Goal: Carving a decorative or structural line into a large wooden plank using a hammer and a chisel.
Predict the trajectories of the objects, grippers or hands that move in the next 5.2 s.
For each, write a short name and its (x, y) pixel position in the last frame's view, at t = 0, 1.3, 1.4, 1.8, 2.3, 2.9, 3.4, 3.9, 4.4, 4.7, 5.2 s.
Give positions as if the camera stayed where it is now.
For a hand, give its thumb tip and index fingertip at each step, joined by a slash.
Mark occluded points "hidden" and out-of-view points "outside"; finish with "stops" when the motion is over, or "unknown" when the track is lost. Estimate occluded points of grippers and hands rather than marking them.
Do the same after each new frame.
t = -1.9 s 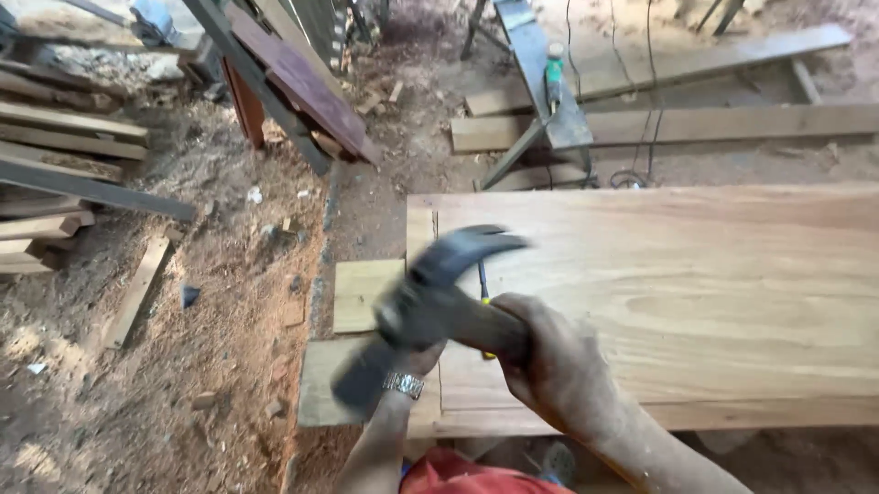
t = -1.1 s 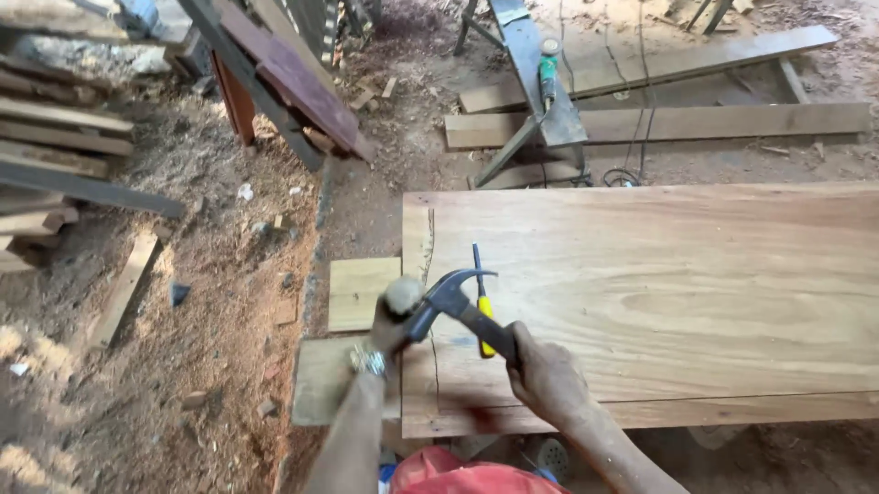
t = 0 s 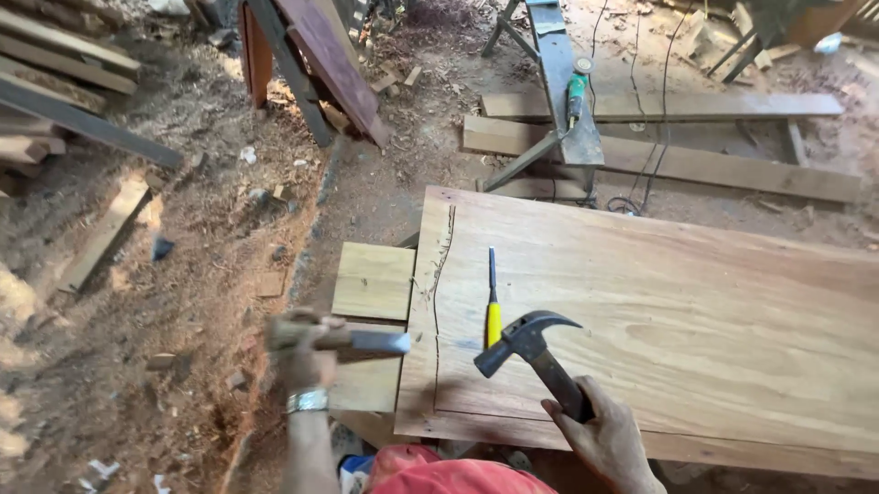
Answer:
black claw hammer: (547, 365) (397, 304) (379, 305) (261, 331) (287, 324) (325, 283) (321, 286) (292, 272) (327, 287) (325, 264) (401, 252)
wide chisel with wooden handle: (336, 339) (356, 328) (356, 326) (358, 327) (361, 329) (366, 320) (389, 304) (379, 298) (385, 301) (388, 297) (407, 275)
left hand: (329, 322)/(319, 310) (353, 314)/(345, 307) (348, 315)/(349, 305) (380, 312)/(381, 304) (375, 314)/(378, 306) (351, 309)/(349, 306) (381, 298)/(386, 299) (380, 289)/(384, 283) (383, 291)/(382, 280) (403, 283)/(400, 280) (437, 272)/(433, 274)
right hand: (546, 400)/(567, 392) (421, 347)/(428, 309) (403, 343)/(405, 301) (305, 336)/(282, 296) (323, 327)/(298, 294) (371, 291)/(342, 255) (361, 290)/(338, 258) (328, 268)/(309, 248) (349, 286)/(330, 260) (361, 283)/(346, 240) (434, 286)/(426, 231)

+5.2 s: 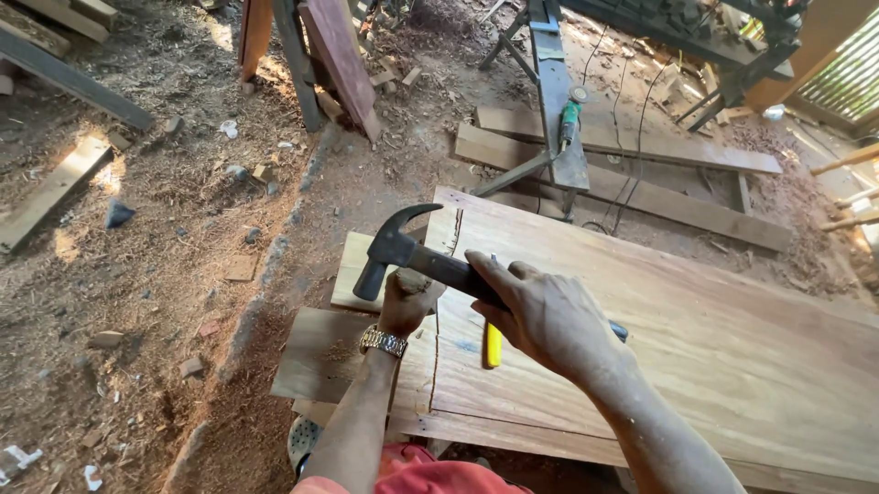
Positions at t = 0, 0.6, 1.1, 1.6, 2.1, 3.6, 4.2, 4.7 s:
black claw hammer: (442, 269) (488, 247) (485, 300) (576, 372) (573, 390) (572, 410) stops
wide chisel with wooden handle: (413, 284) (437, 281) (414, 311) (395, 337) hidden (371, 364) (429, 318) (422, 368)
left hand: (444, 286)/(439, 287) (466, 288)/(459, 278) (458, 291)/(457, 271) (396, 340)/(400, 315) (401, 362)/(409, 346) (403, 377)/(397, 361) (454, 312)/(445, 306) (452, 366)/(445, 360)
right hand: (474, 308)/(469, 251) (511, 304)/(533, 236) (522, 345)/(515, 289) (565, 406)/(580, 413) (566, 418)/(587, 410) (557, 436)/(581, 430) stops

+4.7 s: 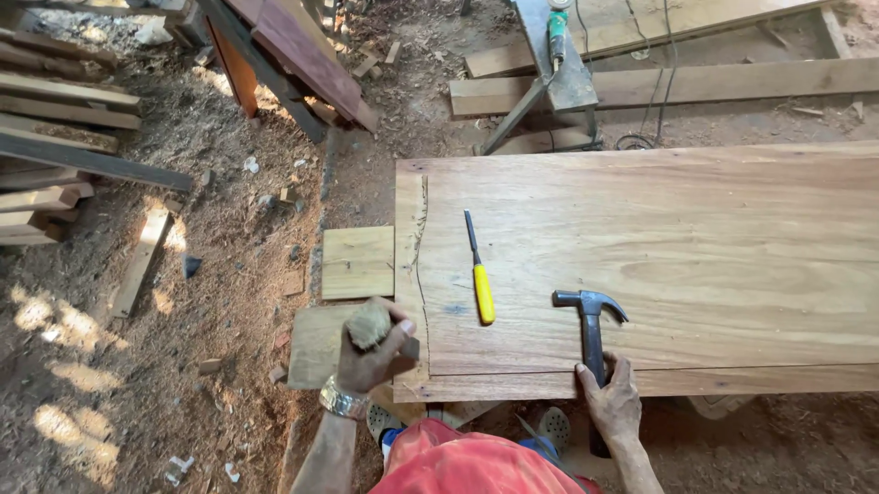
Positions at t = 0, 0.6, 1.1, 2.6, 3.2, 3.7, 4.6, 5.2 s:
wide chisel with wooden handle: (379, 333) (386, 365) (384, 370) (384, 371) (384, 371) (387, 369) (390, 366) (390, 374)
left hand: (409, 324)/(402, 321) (419, 356)/(412, 356) (417, 360)/(409, 361) (417, 360)/(409, 361) (417, 361)/(407, 362) (417, 358)/(411, 357) (425, 355)/(419, 357) (425, 361)/(417, 364)

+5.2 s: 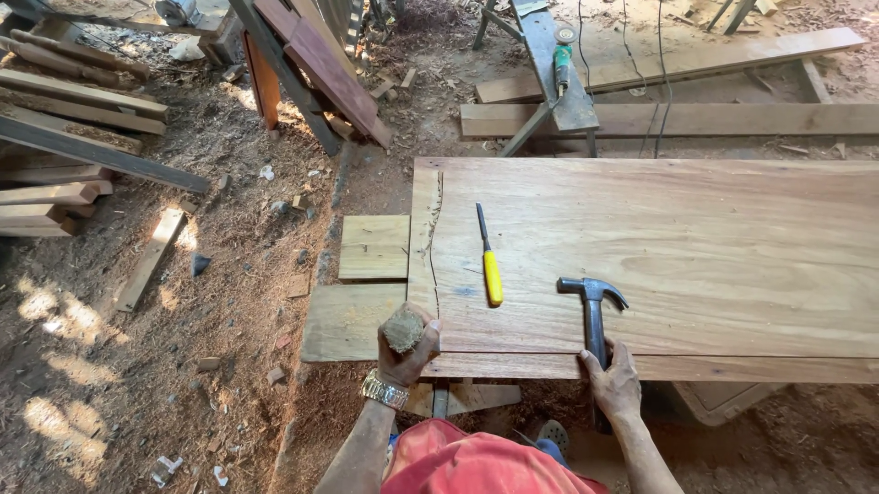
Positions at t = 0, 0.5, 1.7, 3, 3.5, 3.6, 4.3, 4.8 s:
black claw hammer: (593, 324) (594, 324) (511, 290) (461, 312) (457, 323) (442, 317) (450, 325) (464, 328)
left hand: (439, 324)/(432, 326) (442, 322)/(436, 326) (426, 314)/(437, 321) (447, 326)/(443, 320) (441, 321)/(441, 320) (443, 324)/(443, 322) (437, 346)/(437, 338) (434, 356)/(435, 343)
right hand: (583, 352)/(606, 338) (583, 352)/(607, 339) (533, 331)/(546, 315) (500, 346)/(505, 314) (502, 340)/(511, 325) (493, 343)/(503, 323) (498, 350)/(505, 330) (514, 348)/(514, 338)

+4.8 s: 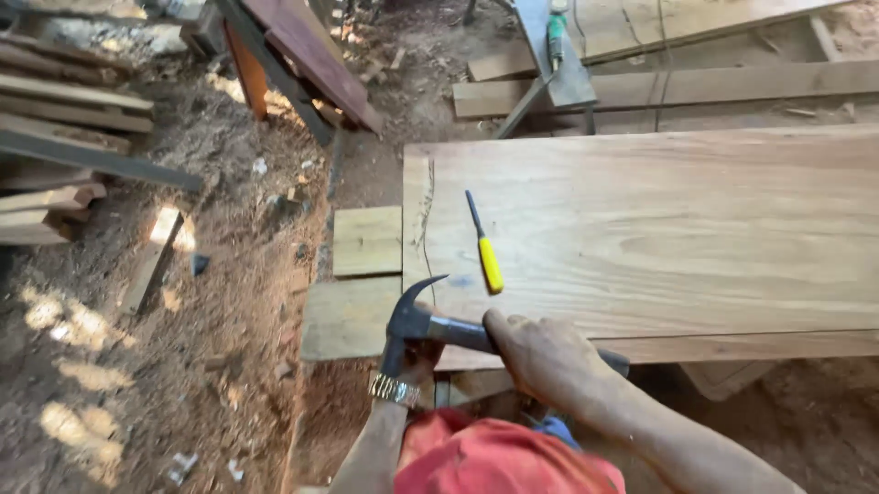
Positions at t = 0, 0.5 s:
left hand: (430, 356)/(430, 344) (452, 348)/(450, 331)

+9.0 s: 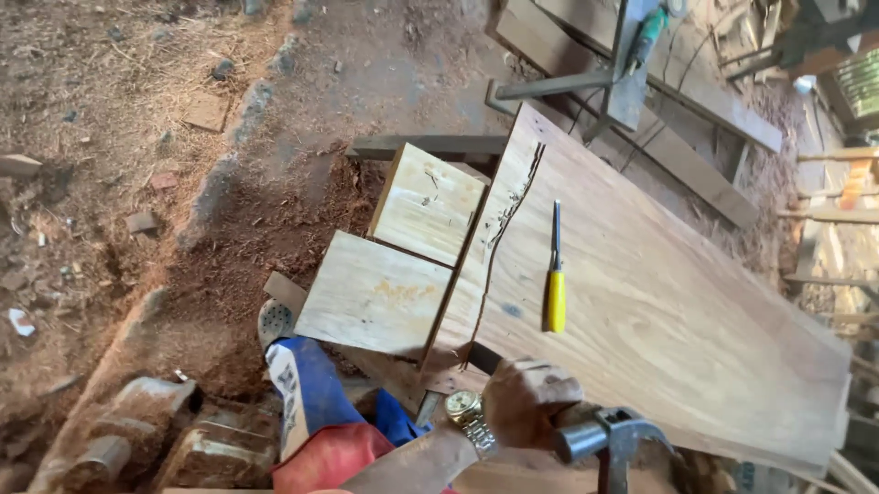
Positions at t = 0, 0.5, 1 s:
left hand: (580, 423)/(571, 407) (571, 422)/(567, 403) (524, 419)/(520, 403)

